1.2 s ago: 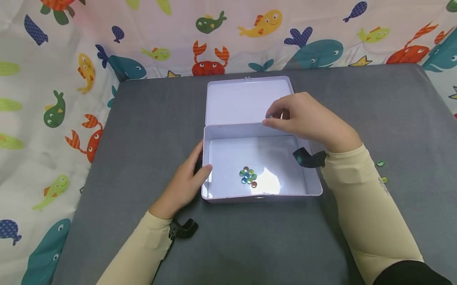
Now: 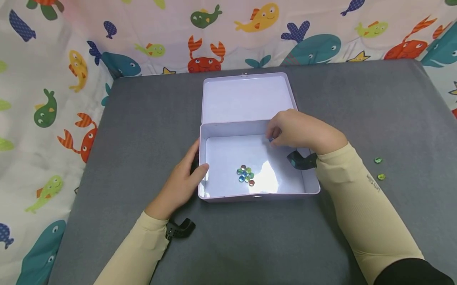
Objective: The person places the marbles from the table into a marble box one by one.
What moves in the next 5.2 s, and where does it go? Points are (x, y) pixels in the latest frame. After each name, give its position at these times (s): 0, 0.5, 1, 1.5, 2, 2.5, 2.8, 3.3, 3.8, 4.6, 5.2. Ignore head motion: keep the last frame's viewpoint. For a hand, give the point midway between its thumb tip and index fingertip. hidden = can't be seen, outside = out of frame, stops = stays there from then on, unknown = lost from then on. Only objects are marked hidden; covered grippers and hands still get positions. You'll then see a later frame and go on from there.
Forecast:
blue glass marble: (271, 139) (246, 166) stops
right hand: (272, 143) (272, 143) (272, 142) (274, 139) (286, 131) (307, 135) (318, 136) (335, 139) (355, 148) (373, 159) (376, 162)

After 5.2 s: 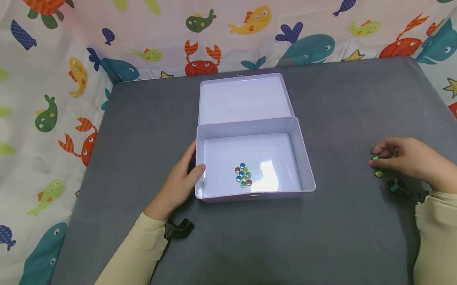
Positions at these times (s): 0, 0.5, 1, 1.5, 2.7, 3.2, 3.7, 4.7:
green glass marble: (375, 157) (373, 159) (367, 150) (355, 142) hidden hidden hidden hidden
right hand: (373, 159) (373, 161) (368, 153) (354, 146) (323, 129) (313, 126) (303, 121) (275, 119)

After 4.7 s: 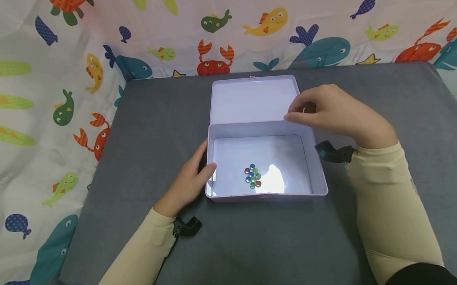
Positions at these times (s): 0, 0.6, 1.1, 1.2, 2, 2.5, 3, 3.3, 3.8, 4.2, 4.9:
green glass marble: hidden (276, 133) (273, 142) (274, 142) (248, 179) stops
right hand: (289, 120) (276, 138) (275, 146) (275, 146) (275, 145) (272, 144) (280, 138) (290, 132) (298, 131) (311, 131) (332, 145)

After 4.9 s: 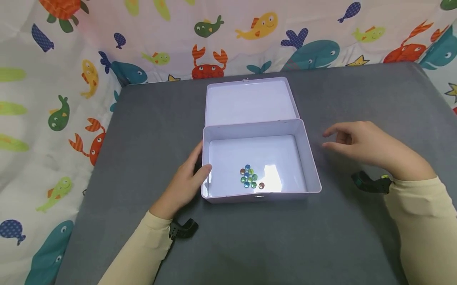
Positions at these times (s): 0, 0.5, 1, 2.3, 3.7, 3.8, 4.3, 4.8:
yellow glass marble: (385, 177) (385, 177) (385, 177) (385, 177) (377, 167) (376, 165) (370, 147) (345, 123)
right hand: (324, 144) (349, 155) (365, 169) (380, 178) (372, 170) (372, 168) (366, 151) (343, 128)

